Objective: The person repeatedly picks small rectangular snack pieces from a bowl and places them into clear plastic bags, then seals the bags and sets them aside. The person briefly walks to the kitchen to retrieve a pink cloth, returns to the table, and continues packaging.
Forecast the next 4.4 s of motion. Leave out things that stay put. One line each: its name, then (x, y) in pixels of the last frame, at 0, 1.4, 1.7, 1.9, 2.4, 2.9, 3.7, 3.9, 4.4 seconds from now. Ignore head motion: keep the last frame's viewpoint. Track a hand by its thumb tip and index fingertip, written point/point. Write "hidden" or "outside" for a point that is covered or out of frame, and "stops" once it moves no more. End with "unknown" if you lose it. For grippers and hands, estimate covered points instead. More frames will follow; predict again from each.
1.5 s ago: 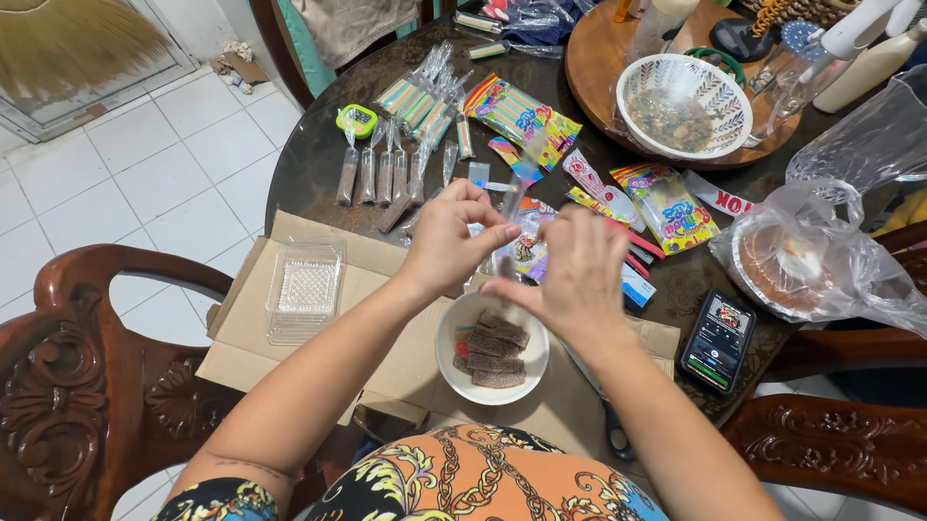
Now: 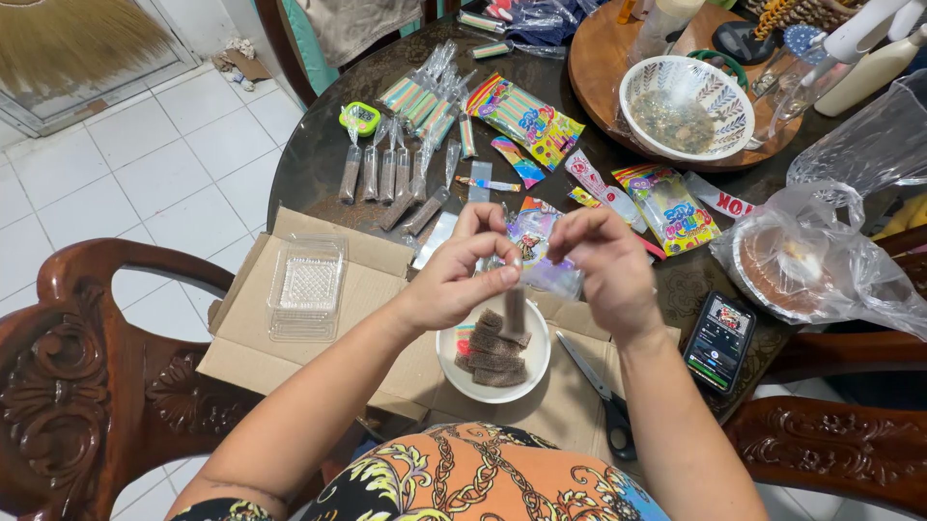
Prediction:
brown snack bar in clear bag: (514, 310) (475, 333) (475, 340) (473, 345) (478, 333) (478, 337) (485, 253) (495, 237) (452, 220)
left hand: (517, 285)/(515, 275) (488, 281)/(494, 271) (496, 289)/(500, 281) (502, 294)/(501, 287) (488, 280)/(492, 275) (499, 285)/(500, 280) (508, 259)/(501, 250) (501, 247)/(499, 231) (442, 189)/(440, 173)
right hand: (578, 254)/(575, 238) (514, 284)/(568, 247) (518, 286)/(539, 254) (510, 296)/(524, 264) (512, 278)/(519, 258) (520, 283)/(522, 258) (562, 221)/(561, 212) (585, 207)/(586, 196) (494, 343)/(524, 355)

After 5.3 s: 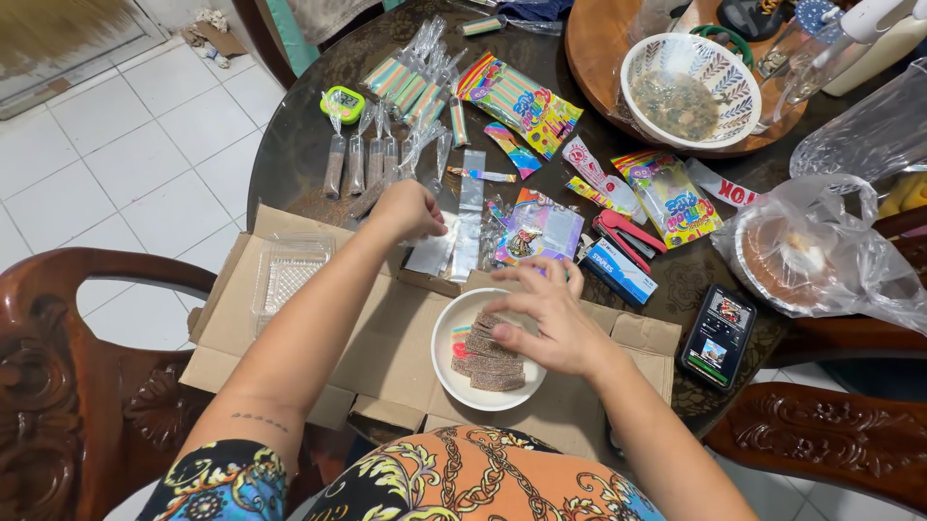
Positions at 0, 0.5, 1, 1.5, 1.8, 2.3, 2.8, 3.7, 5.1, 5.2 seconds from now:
narrow clear plastic bag: (433, 243) (478, 192) (478, 219) (461, 201) (447, 213) (443, 253) (443, 258) (443, 263) (441, 274) (442, 275)
left hand: (441, 234)/(435, 227) (485, 216)/(497, 172) (447, 145)/(423, 104) (454, 166)/(415, 117) (460, 200)/(404, 99) (457, 269)/(433, 173) (459, 279)/(433, 189) (454, 280)/(431, 195) (454, 292)/(440, 208) (454, 293)/(442, 207)
right hand: (494, 340)/(491, 312) (477, 233)/(490, 186) (481, 250)/(479, 239) (460, 242)/(457, 230) (493, 248)/(498, 210) (502, 320)/(505, 320) (495, 327)/(500, 314) (506, 323)/(507, 311) (505, 319)/(502, 308) (516, 315)/(512, 300)

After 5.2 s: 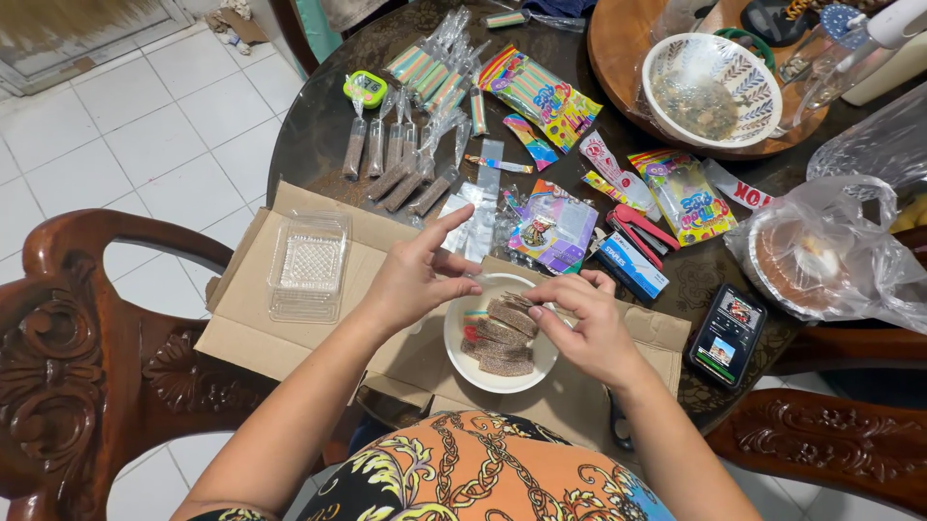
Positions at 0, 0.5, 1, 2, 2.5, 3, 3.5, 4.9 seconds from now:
narrow clear plastic bag: (466, 271) (465, 267) (466, 271) (489, 282) (497, 282) (499, 281) (503, 281) (520, 267)
brown rectangular snack piece: (519, 304) (503, 323) (501, 324) (516, 273) (517, 279) (519, 280) (523, 285) (541, 266)
left hand: (478, 290)/(471, 204) (471, 283)/(462, 203) (475, 286)/(464, 204) (499, 304)/(499, 210) (506, 298)/(498, 211) (504, 293)/(498, 213) (509, 291)/(504, 226) (517, 281)/(533, 213)
right hand: (537, 315)/(535, 300) (512, 340)/(511, 333) (515, 326)/(514, 319) (544, 284)/(539, 273) (540, 290)/(536, 282) (539, 295)/(535, 285) (545, 298)/(539, 290) (572, 285)/(571, 254)

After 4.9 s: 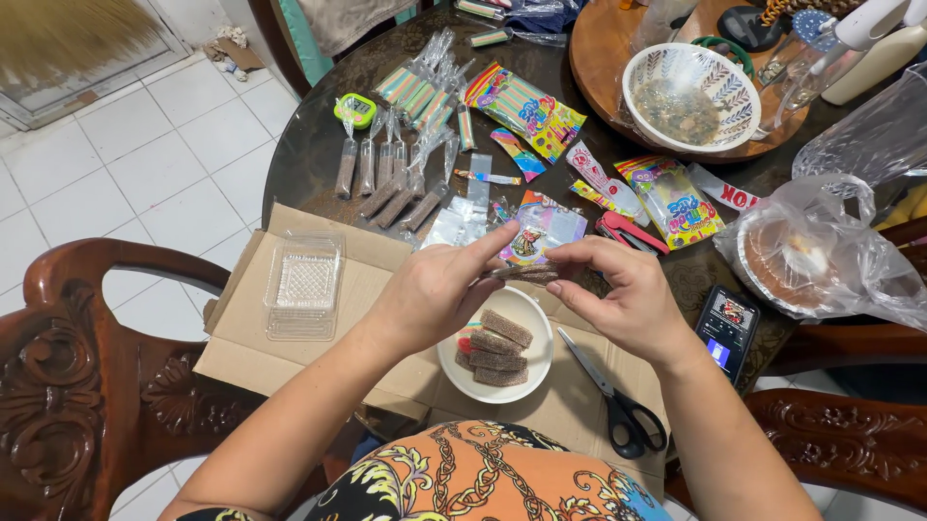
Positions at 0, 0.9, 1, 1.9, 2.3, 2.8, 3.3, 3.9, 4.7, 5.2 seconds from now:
narrow clear plastic bag: (504, 272) (504, 268) (501, 264) (484, 266) (488, 265) (473, 249) (488, 257) (470, 260) (511, 254) (503, 255)
brown rectangular snack piece: (524, 271) (514, 256) (508, 256) (493, 240) (492, 255) (473, 249) (475, 285) (469, 276) (501, 284) (490, 275)
left hand: (502, 286)/(513, 219) (515, 288)/(501, 199) (515, 282)/(499, 193) (497, 240)/(500, 220) (509, 216)/(513, 198) (511, 211)/(506, 152) (513, 225)/(516, 203) (499, 284)/(468, 197) (520, 257)/(524, 201) (535, 256)/(532, 225)
right hand: (556, 289)/(554, 257) (530, 266)/(534, 254) (524, 267)/(528, 254) (473, 338)/(496, 269) (461, 308)/(452, 296) (504, 315)/(512, 303) (486, 272)/(482, 248) (482, 253)/(453, 201) (532, 223)/(556, 228) (523, 224)/(555, 235)

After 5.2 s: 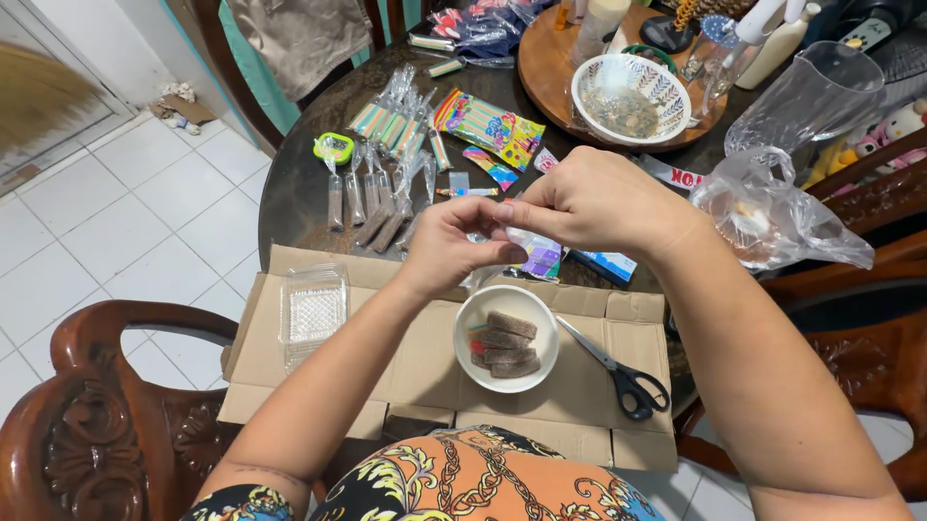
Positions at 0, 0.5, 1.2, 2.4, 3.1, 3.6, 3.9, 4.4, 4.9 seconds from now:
narrow clear plastic bag: (490, 253) (488, 247) (484, 211) (465, 267) (472, 253) (511, 274) (567, 277) (486, 259) (541, 282)
brown rectangular snack piece: (479, 274) (484, 275) (463, 275) (485, 308) (471, 314) (535, 304) (583, 296) (571, 293) (558, 290)
left hand: (519, 251)/(512, 223) (492, 233)/(501, 211) (489, 228)/(515, 230) (467, 245)/(467, 252) (485, 259)/(480, 260) (491, 285)/(489, 275) (529, 234)/(532, 235) (488, 235)/(481, 229) (521, 287)/(517, 274)
right hand: (505, 219)/(535, 227) (482, 201)/(506, 205) (507, 106)/(533, 166) (491, 308)/(461, 285) (470, 301)/(504, 215) (566, 274)/(569, 272) (527, 238)/(531, 234) (486, 257)/(486, 278) (595, 237)/(572, 238)

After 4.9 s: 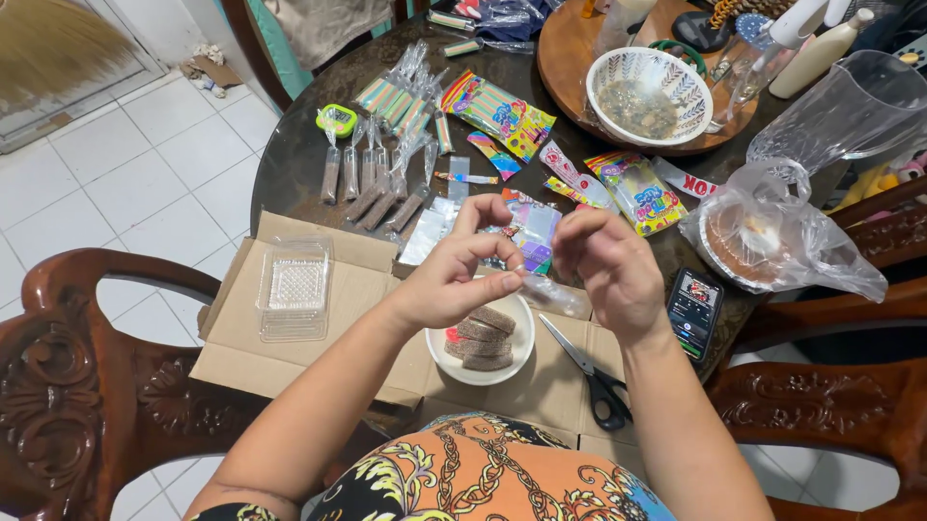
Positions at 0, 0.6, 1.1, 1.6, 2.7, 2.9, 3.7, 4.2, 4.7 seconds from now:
narrow clear plastic bag: (539, 288) (521, 321) (483, 321) (484, 342) (492, 323) (481, 326) (487, 250) (396, 169) (399, 181)
brown rectangular snack piece: (556, 297) (525, 334) (482, 347) (484, 363) (489, 343) (478, 348) hidden hidden hidden
left hand: (518, 291)/(515, 277) (506, 302)/(504, 297) (490, 290)/(493, 279) (481, 295)/(486, 289) (483, 285)/(479, 280) (478, 282)/(476, 275) (484, 268)/(481, 255) (389, 161)/(396, 158) (407, 150)/(390, 113)
right hand: (598, 245)/(574, 244) (520, 303)/(552, 267) (505, 288)/(535, 282) (501, 300)/(528, 267) (500, 263)/(496, 257) (504, 287)/(504, 252) (510, 236)/(508, 234) (528, 236)/(530, 202) (510, 328)/(508, 327)

